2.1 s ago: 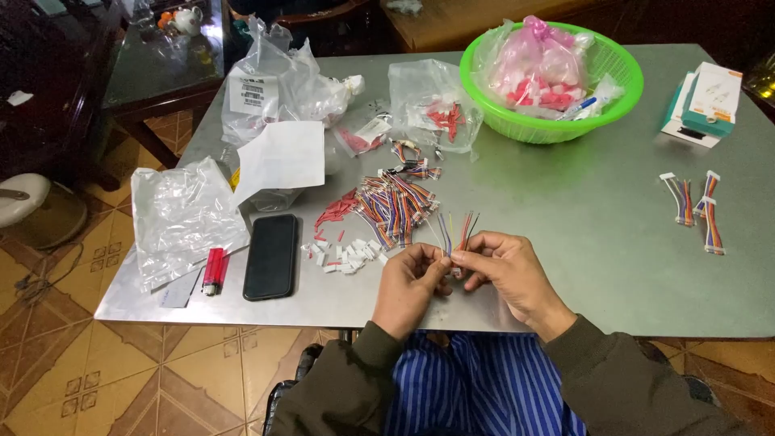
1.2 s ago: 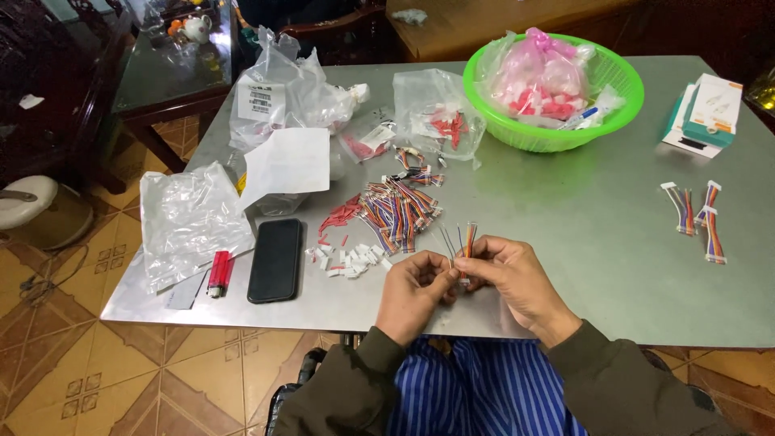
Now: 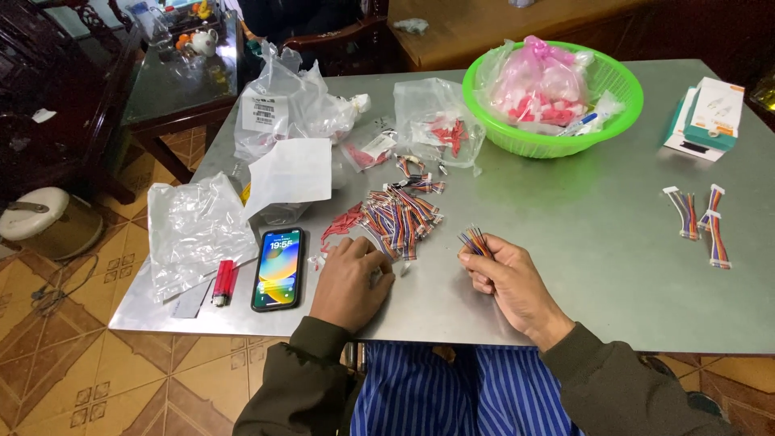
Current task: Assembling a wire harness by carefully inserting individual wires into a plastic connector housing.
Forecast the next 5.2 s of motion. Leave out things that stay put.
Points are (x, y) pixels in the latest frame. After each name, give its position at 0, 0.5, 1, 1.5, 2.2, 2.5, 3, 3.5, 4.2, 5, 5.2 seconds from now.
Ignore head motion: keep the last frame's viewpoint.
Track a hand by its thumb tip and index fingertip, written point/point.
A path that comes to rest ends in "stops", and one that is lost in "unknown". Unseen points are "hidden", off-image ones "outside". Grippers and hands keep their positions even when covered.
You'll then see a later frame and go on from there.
multicolored wire harness: (481, 251) (482, 250) (483, 254) (481, 254) (479, 265) (478, 265) (479, 267) (477, 266) (480, 259) stops
small white plastic connector housing: hidden hidden hidden (433, 256) (442, 262) (443, 261) (445, 264) (445, 265) (442, 257) stops
left hand: (390, 277)/(387, 271) (420, 274)/(416, 267) (421, 260)/(417, 252) (430, 256)/(432, 248) (442, 265)/(443, 249) (443, 266)/(443, 248) (444, 268)/(444, 252) (444, 268)/(445, 252) (442, 260)/(442, 242) (447, 261)/(450, 247) (448, 260)/(448, 249)
right hand: (459, 257)/(461, 254) (457, 259)/(459, 253) (455, 265)/(460, 259) (456, 266)/(457, 262) (459, 275)/(459, 269) (460, 274)/(460, 270) (461, 278)/(461, 272) (455, 277)/(456, 270) (459, 271)/(457, 262) stops

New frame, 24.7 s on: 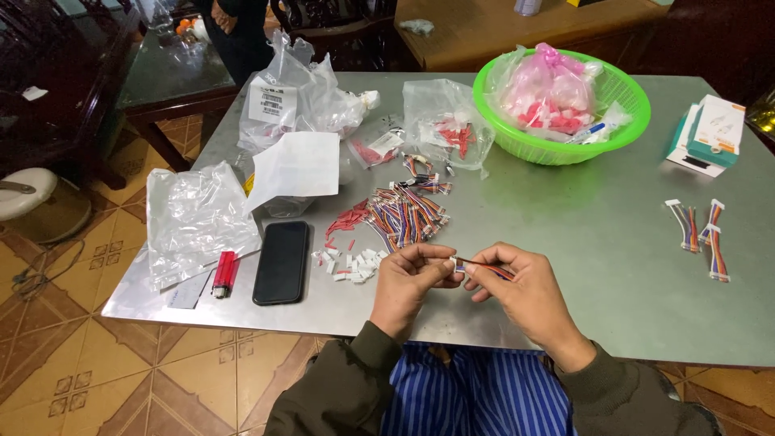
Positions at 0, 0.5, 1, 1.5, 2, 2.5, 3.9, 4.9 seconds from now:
right hand: (466, 269)/(463, 271) (466, 264)/(464, 270) (466, 262)/(466, 270) (483, 246)/(461, 267) (468, 262)/(464, 265) (470, 259)/(466, 260) (472, 260)/(469, 264) (473, 265)/(471, 268)

